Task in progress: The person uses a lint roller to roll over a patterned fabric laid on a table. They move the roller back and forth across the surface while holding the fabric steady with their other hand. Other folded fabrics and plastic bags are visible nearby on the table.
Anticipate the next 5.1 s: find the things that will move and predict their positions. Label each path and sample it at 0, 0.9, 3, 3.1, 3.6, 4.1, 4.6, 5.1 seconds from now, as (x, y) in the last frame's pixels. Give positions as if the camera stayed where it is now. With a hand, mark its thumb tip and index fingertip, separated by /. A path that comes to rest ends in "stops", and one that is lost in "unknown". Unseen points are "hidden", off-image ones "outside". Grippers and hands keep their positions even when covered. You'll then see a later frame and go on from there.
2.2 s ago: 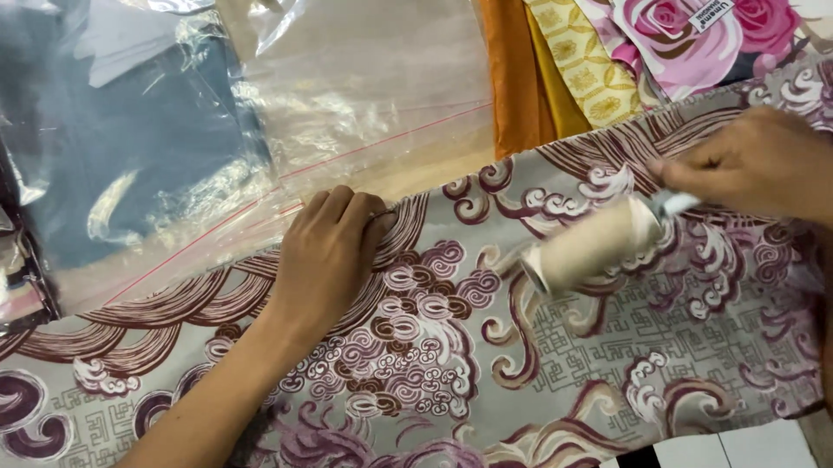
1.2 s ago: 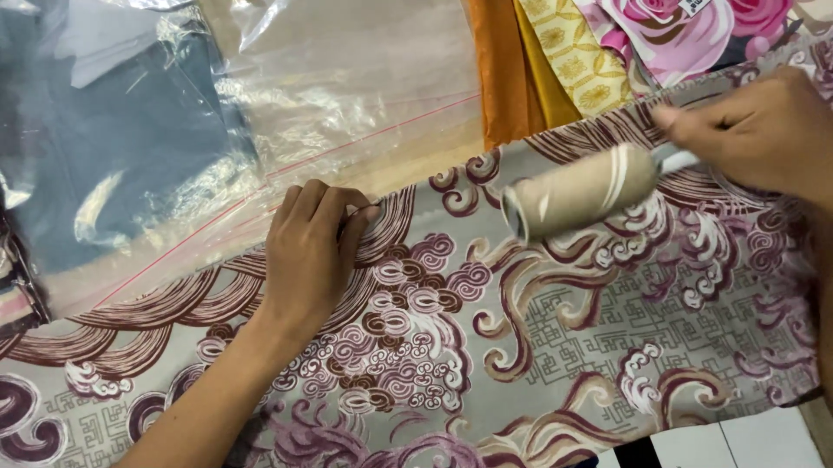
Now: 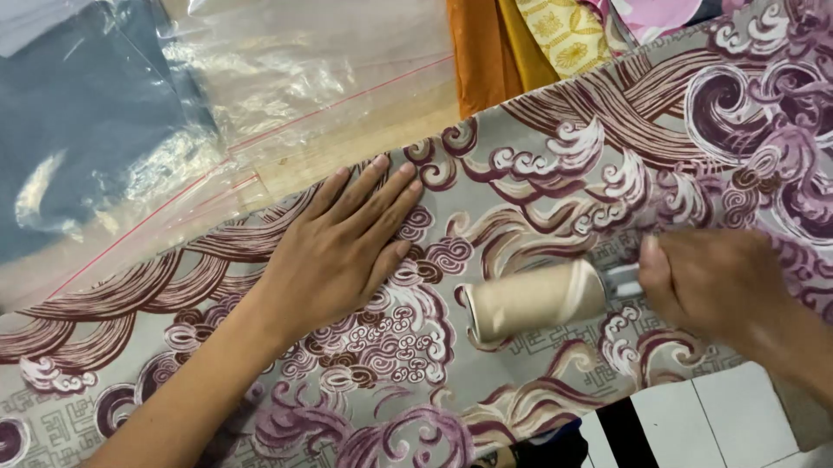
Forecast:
lint roller with beige roll and white-grey handle: (553, 298) (616, 264) (689, 269) (639, 274) (557, 104) (590, 293) (527, 338) (534, 266)
left hand: (409, 250)/(421, 185) (552, 247)/(576, 178) outside/(585, 424) outside/(577, 422) (523, 431)/(580, 424) (443, 433)/(458, 407) (336, 403)/(279, 315) outside/(397, 409)
right hand: (651, 252)/(670, 278) (736, 225)/(749, 263) (770, 196)/(804, 237) (707, 186)/(749, 221) (663, 47)/(687, 98) (646, 193)/(681, 232) (584, 249)/(622, 275) (609, 234)/(647, 271)

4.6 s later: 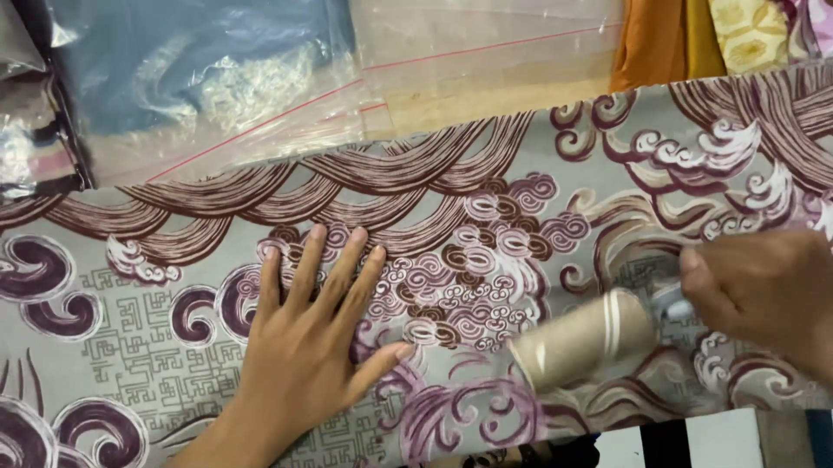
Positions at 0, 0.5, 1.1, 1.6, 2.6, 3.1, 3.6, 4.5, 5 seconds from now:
lint roller with beige roll and white-grey handle: (599, 334) (625, 264) (625, 390) (605, 381) (647, 409) (651, 407) (612, 234) (595, 128) (613, 95)
left hand: (414, 353)/(382, 250) (469, 440)/(489, 370) (487, 291)/(493, 276) (479, 260)/(487, 167) (480, 259)/(487, 168) (491, 264)/(487, 180) (513, 412)/(560, 362) (511, 418)/(567, 370) (510, 417)/(568, 371)
right hand: (693, 255)/(720, 291) (729, 245)/(752, 292) (730, 347)/(760, 388) (692, 339)/(722, 356) (726, 339)/(758, 367) (719, 333)/(743, 356) (702, 163)/(736, 206) (714, 82)/(729, 148) (738, 55)/(747, 130)

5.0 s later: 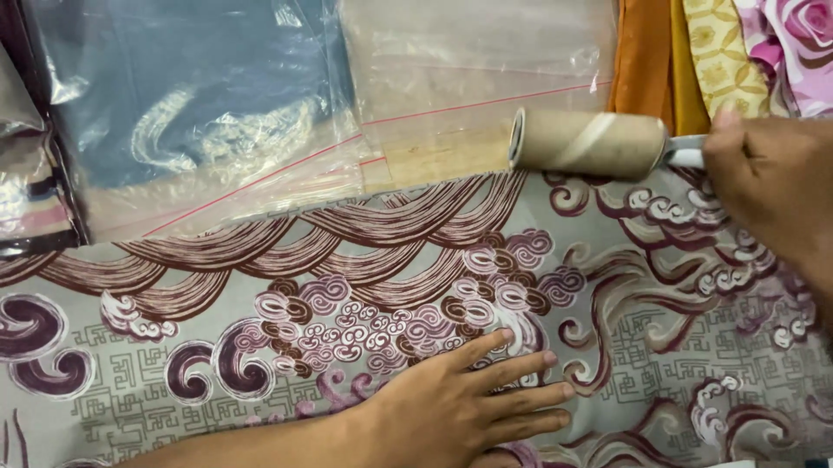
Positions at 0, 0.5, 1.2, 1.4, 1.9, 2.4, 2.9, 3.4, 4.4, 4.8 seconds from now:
lint roller with beige roll and white-grey handle: (607, 144) (615, 207) (568, 163) (598, 223) (608, 178) (598, 239) (585, 241) (586, 238) (608, 207) (566, 197)
left hand: outside/(569, 424) (511, 466)/(566, 423) (509, 465)/(566, 423) (508, 464)/(566, 424) (506, 455)/(565, 424) (507, 455)/(566, 422) (507, 450)/(566, 421) (507, 450)/(566, 420) (508, 445)/(567, 420) (508, 442)/(566, 420)
right hand: (726, 115)/(736, 182) (714, 159)/(744, 217) (687, 142)/(700, 188) (698, 165)/(720, 212) (701, 165)/(711, 204) (698, 246)/(673, 208) (685, 247)/(661, 215) (689, 245)/(661, 208) (710, 224)/(687, 186) (674, 232)/(661, 192)

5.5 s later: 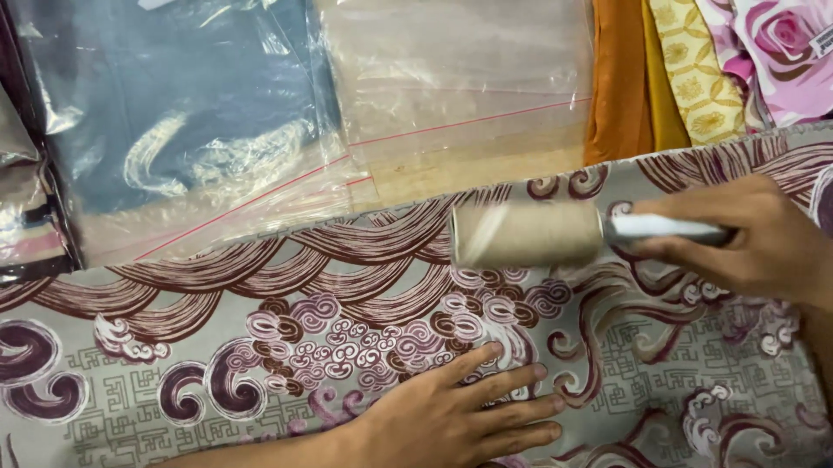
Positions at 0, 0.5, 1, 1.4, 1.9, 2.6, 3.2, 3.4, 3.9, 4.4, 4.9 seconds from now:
lint roller with beige roll and white-grey handle: (547, 234) (542, 239) (541, 234) (578, 285) (634, 227) (624, 222) (612, 153) (576, 227) (532, 251) (504, 249) (490, 238)
left hand: (500, 462)/(557, 435) (500, 461)/(558, 433) (500, 457)/(556, 432) (500, 458)/(557, 434) (501, 454)/(556, 433) (498, 467)/(557, 434) (498, 461)/(556, 432) (495, 459)/(554, 434) outside/(557, 435) outside/(557, 434) outside/(558, 432)
right hand: (650, 255)/(632, 214) (646, 263)/(629, 217) (641, 264)/(625, 216) (681, 267)/(653, 256) (738, 186)/(719, 204) (722, 184)/(733, 221) (720, 152)/(714, 174) (695, 215)/(674, 207) (643, 213)/(625, 216) (614, 202)/(619, 228) (602, 196)/(620, 232)

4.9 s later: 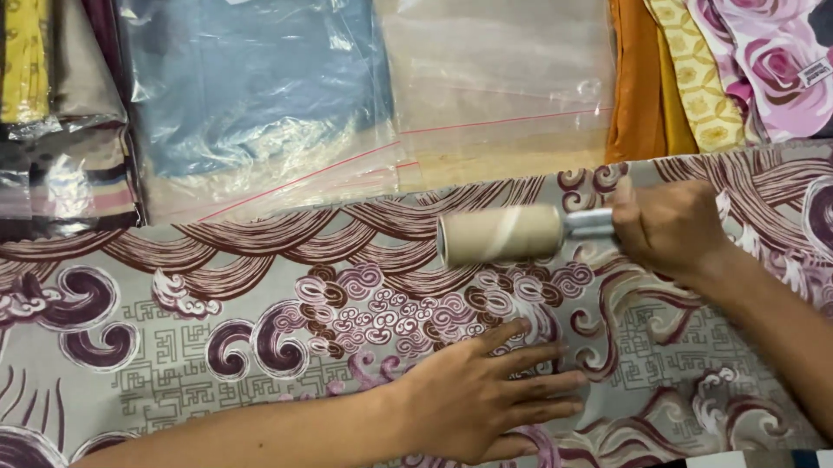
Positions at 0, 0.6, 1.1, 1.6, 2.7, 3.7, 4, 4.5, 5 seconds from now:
lint roller with beige roll and white-grey handle: (515, 234) (562, 220) (603, 204) (600, 325) (566, 420) (647, 464) (603, 429) (607, 426) (620, 442)
left hand: (535, 456)/(583, 407) (534, 462)/(584, 411) (527, 354)/(548, 315) (503, 319)/(503, 191) (498, 248)/(513, 181) stops
right hand: (623, 195)/(636, 232) (678, 182)/(683, 223) (722, 199)/(731, 272) (723, 326)/(741, 378) (677, 407)/(690, 422) (740, 383)/(730, 447) (711, 411)/(741, 450) (718, 404)/(743, 444) (728, 417)/(758, 457)

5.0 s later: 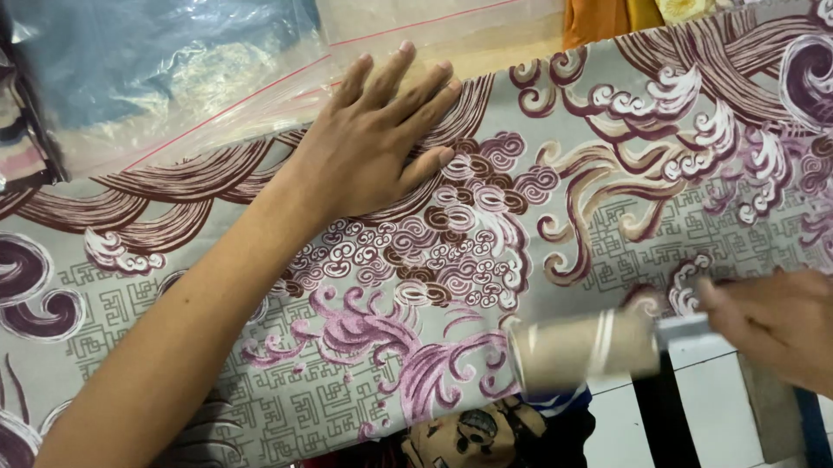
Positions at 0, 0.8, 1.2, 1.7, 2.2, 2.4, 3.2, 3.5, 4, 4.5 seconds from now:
lint roller with beige roll and white-grey handle: (604, 348) (602, 285) (552, 356) (568, 286) (603, 381) (569, 300) (623, 328) (618, 292) (606, 384) (561, 430)
left hand: (451, 158)/(463, 85) (468, 167)/(479, 114) (480, 193)/(506, 128) (484, 198)/(479, 87) (484, 196)/(469, 80) (483, 196)/(470, 77) (525, 330)/(542, 212) (493, 383)/(552, 214) (479, 254)/(506, 173) (477, 267)/(498, 149)
right hand: (707, 305)/(740, 341) (724, 291)/(683, 304) (663, 308)/(677, 332) (697, 273)/(676, 293) (710, 304)/(684, 314) (686, 288)/(707, 325) (735, 290)/(764, 349) (735, 285)/(722, 323) (707, 314)/(718, 343) (648, 350)/(688, 378)

